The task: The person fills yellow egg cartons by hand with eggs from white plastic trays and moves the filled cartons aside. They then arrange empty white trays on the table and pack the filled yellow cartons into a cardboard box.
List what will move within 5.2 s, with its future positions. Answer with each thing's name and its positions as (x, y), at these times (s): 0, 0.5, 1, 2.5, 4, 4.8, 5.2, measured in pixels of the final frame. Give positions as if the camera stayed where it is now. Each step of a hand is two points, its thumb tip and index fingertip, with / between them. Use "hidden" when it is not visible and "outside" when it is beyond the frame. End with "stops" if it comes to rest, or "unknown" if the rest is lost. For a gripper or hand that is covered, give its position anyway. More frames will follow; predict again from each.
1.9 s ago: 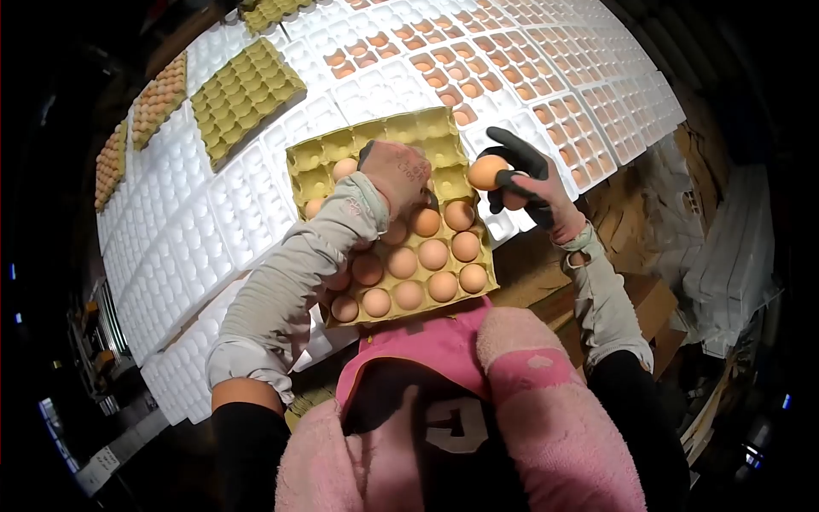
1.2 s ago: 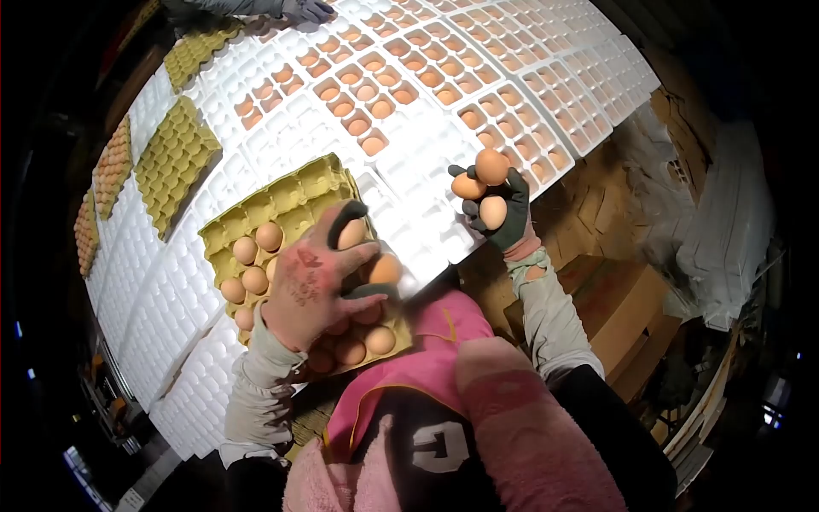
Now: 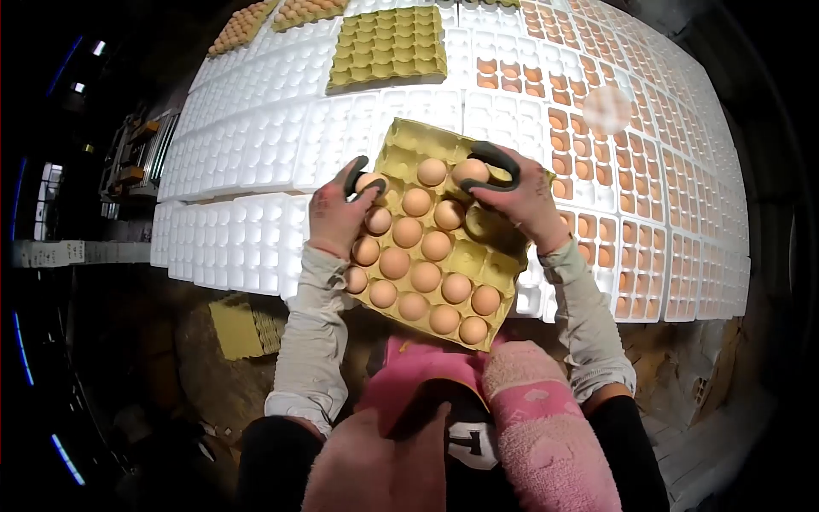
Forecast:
handful of brown eggs: (471, 175) (480, 166) (507, 197) hidden hidden hidden hidden
handful of brown eggs: (370, 187) (370, 220) (419, 199) hidden hidden hidden hidden
handful of brown eggs: hidden hidden hidden hidden (455, 295) (602, 312) hidden
handful of brown eggs: hidden hidden hidden hidden (428, 272) (447, 297) (300, 236)
left hand: (368, 183)/(354, 161) (376, 225)/(356, 215) (403, 217)/(425, 192) (603, 327)/(618, 318) (420, 292)/(416, 266) (445, 331)/(464, 291) (270, 210)/(316, 205)
right hand: (477, 181)/(474, 147) (485, 162)/(470, 138) (524, 192)/(507, 178) (625, 299)/(632, 284) (458, 305)/(465, 287) (596, 304)/(615, 295) (478, 346)/(490, 312)

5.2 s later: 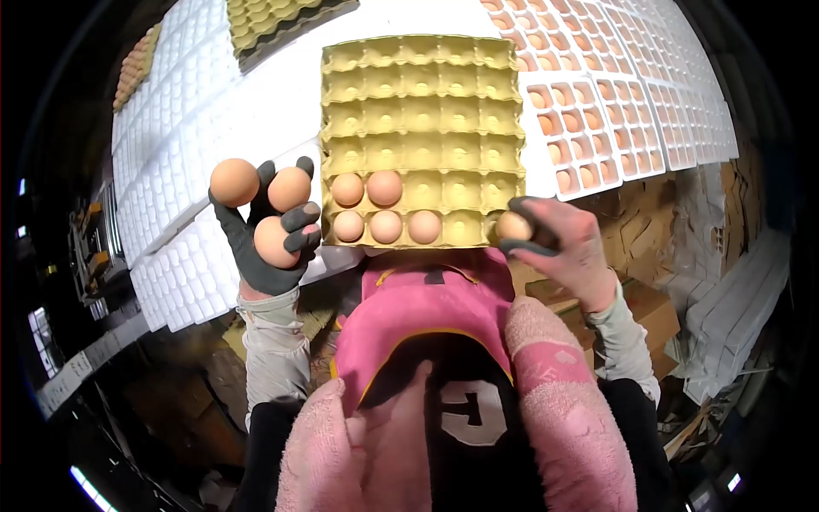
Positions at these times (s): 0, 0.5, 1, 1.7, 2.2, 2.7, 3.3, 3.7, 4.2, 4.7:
yellow pulp egg carton: (422, 138) (422, 138) (422, 138) (422, 138) (409, 121) (253, 158) (249, 151) stops
handful of brown eggs: (266, 202) (274, 79) (401, 1) (415, 15) stops
handful of brown eggs: (514, 229) (458, 139) outside (457, 10) stops
handful of brown eggs: (348, 207) (348, 207) (348, 207) (348, 207) (348, 207) (348, 207) (174, 252) (164, 240) (363, 59) hidden
handful of brown eggs: (385, 207) (385, 207) (385, 207) (385, 207) (385, 207) (385, 207) (198, 211) (284, 114) (455, 34) (456, 38)
left hand: (221, 191)/(270, 158) (229, 62)/(294, 45) (405, 16)/outside outside (336, 164)/(317, 130) (197, 204)/(201, 186) (151, 259)/(156, 237) (154, 244)/(167, 226) (325, 22)/(343, 12) (456, 63)/(439, 29)
right hand: (517, 238)/(514, 195) (456, 119)/(448, 103) outside (540, 101)/(528, 92) (487, 158)/(500, 91) (289, 137)/(274, 106) (185, 238)/(178, 217) (281, 141)/(278, 90) (444, 45)/(458, 19) (500, 39)/(507, 20)

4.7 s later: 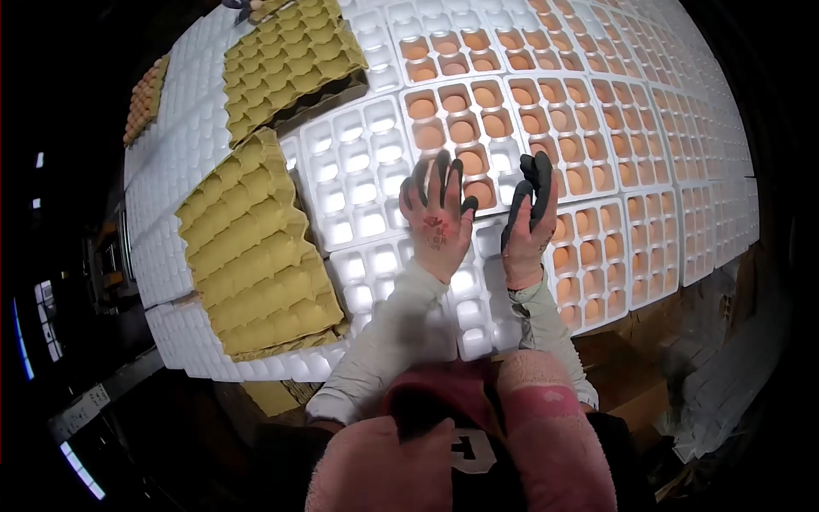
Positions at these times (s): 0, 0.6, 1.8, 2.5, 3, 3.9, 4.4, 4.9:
yellow pulp egg carton: (256, 250) (221, 59) (180, 129) hidden hidden hidden hidden hidden
handful of brown eggs: hidden (201, 240) (201, 248) (253, 252) (506, 173) hidden hidden hidden
handful of brown eggs: hidden (158, 275) (184, 267) (187, 257) (458, 257) hidden hidden hidden
handful of brown eggs: hidden hidden hidden hidden hidden (266, 269) (263, 279) (289, 305)
handful of brown eggs: hidden hidden hidden hidden hidden hidden (227, 290) (247, 280)
left hand: (470, 210)/(455, 167) (146, 344)/(134, 324) (197, 272)/(188, 247) (186, 260)/(185, 235) (452, 282)/(459, 249) (270, 276)/(239, 240) (229, 281)/(236, 269) (265, 315)/(260, 286)
right hand: (525, 192)/(539, 160) (281, 79)/(301, 26) (221, 245)/(206, 223) (299, 196)/(253, 202) (494, 180)/(493, 149) (423, 228)/(418, 200) (275, 279)/(259, 253) (306, 316)/(290, 290)

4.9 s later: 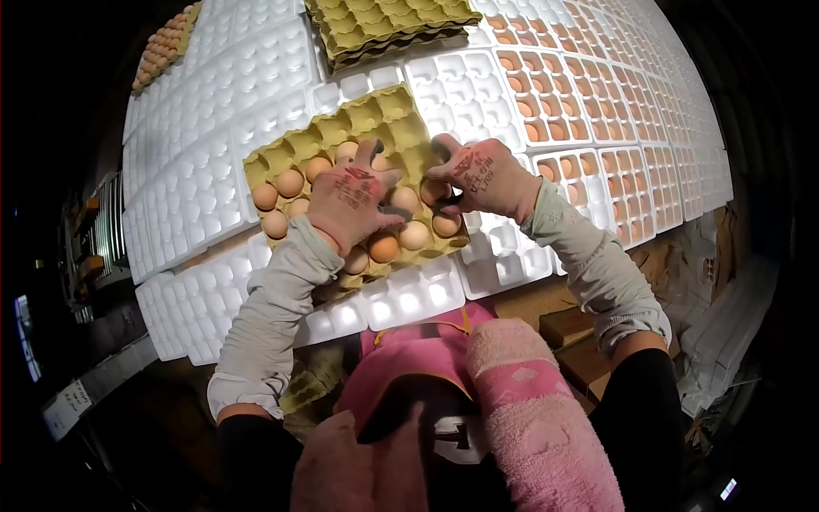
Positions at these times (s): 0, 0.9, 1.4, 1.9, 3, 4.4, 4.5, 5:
handful of brown eggs: (436, 191) (628, 195) hidden hidden hidden hidden hidden hidden
handful of brown eggs: (376, 166) (574, 215) hidden hidden hidden hidden hidden hidden
handful of brown eggs: hidden hidden hidden (356, 156) (604, 252) hidden hidden hidden
handful of brown eggs: hidden hidden (315, 187) (237, 208) (467, 264) hidden hidden hidden
handful of brown eggs: hidden hidden hidden hidden hidden hidden (286, 174) (360, 167)
handful of brown eggs: hidden hidden hidden hidden hidden hidden (241, 208) (263, 220)
left hand: (393, 211)/(396, 172) (572, 223)/(580, 205) (484, 238)/(479, 196) (244, 177)/(259, 171) (407, 255)/(391, 225) (262, 200)/(250, 202) (230, 223)/(231, 213) (267, 236)/(256, 201)
right hand: (450, 208)/(436, 177) (616, 195)/(623, 175) (536, 205)/(530, 175) (349, 151)/(340, 139) (606, 263)/(612, 244) (280, 196)/(276, 177) (277, 184)/(269, 165) (335, 166)/(316, 155)

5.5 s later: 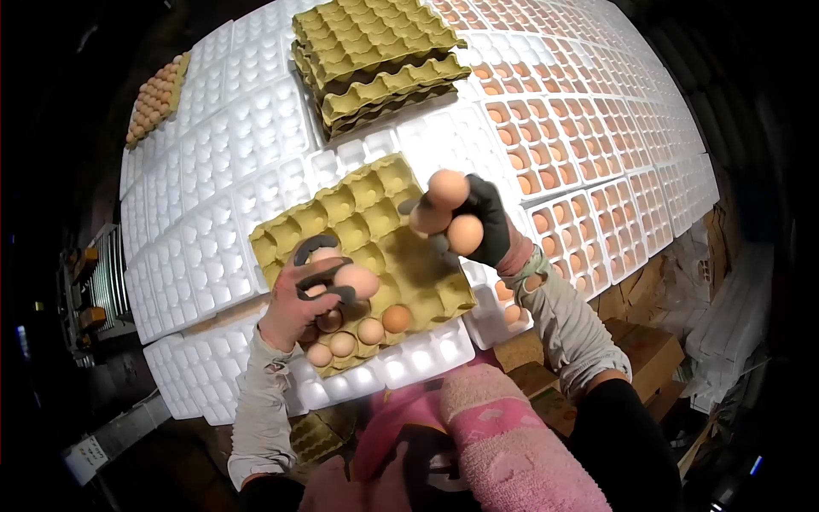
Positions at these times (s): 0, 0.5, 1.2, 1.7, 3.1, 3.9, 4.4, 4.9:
yellow pulp egg carton: (362, 262) (362, 262) (362, 262) (362, 262) (362, 262) (362, 262) (362, 262) (370, 195)
handful of brown eggs: (447, 212) (460, 125) (466, 137) (466, 137) (466, 137) (466, 137) (466, 137) hidden
handful of brown eggs: (338, 275) (417, 127) (426, 139) (426, 139) (426, 139) (426, 139) (426, 139) hidden
handful of brown eggs: hidden hidden (409, 308) (390, 320) (480, 198) hidden hidden hidden
handful of brown eggs: hidden hidden hidden (296, 345) (448, 229) (472, 188) (470, 182) hidden
pale brown egg: hidden hidden hidden hidden hidden (492, 158) (492, 159) (518, 215)
left hand: (345, 295)/(346, 255) (424, 137)/(423, 118) (349, 170)/(331, 141) (295, 336)/(271, 318) (366, 220)/(430, 207) (461, 190)/(444, 171) (417, 183)/(401, 145) (266, 290)/(255, 285)
right hand: (462, 188)/(428, 197) (462, 129)/(471, 104) (470, 239)/(457, 211) (385, 338)/(368, 315) (484, 205)/(489, 174) (493, 180)/(498, 144) (500, 174)/(495, 150) (519, 220)/(499, 201)

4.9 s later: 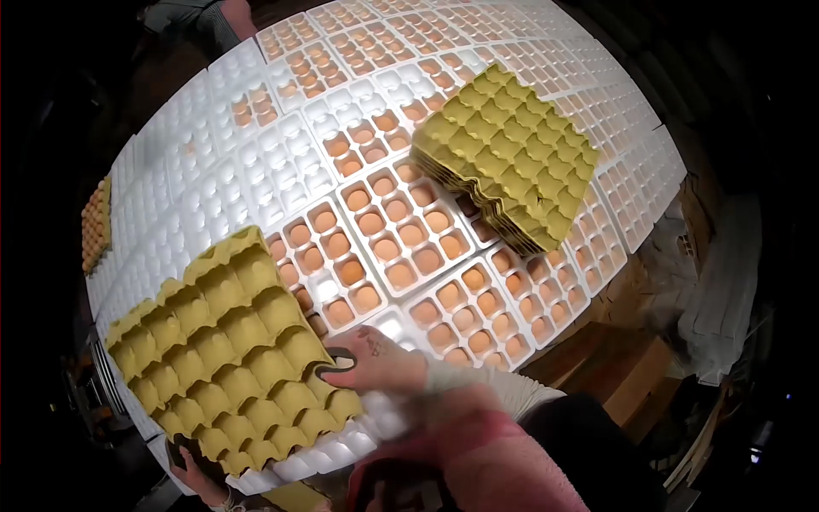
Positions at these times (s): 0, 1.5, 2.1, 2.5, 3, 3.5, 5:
yellow pulp egg carton: (230, 352) hidden hidden (503, 170) stops
handful of brown eggs: hidden hidden hidden hidden (239, 337) (209, 334) (380, 341)
left hand: (183, 439)/(181, 429) (488, 285)/(482, 260) (483, 296)/(489, 266) (379, 438)/(385, 419) (241, 335)/(225, 308) (180, 369)/(182, 363) (339, 370)/(340, 354)
right hand: (332, 378)/(326, 346) (458, 267)/(466, 259) (428, 360)/(430, 348) (383, 458)/(389, 446) (238, 341)/(227, 325) (208, 342)/(201, 325) (375, 344)/(376, 316)

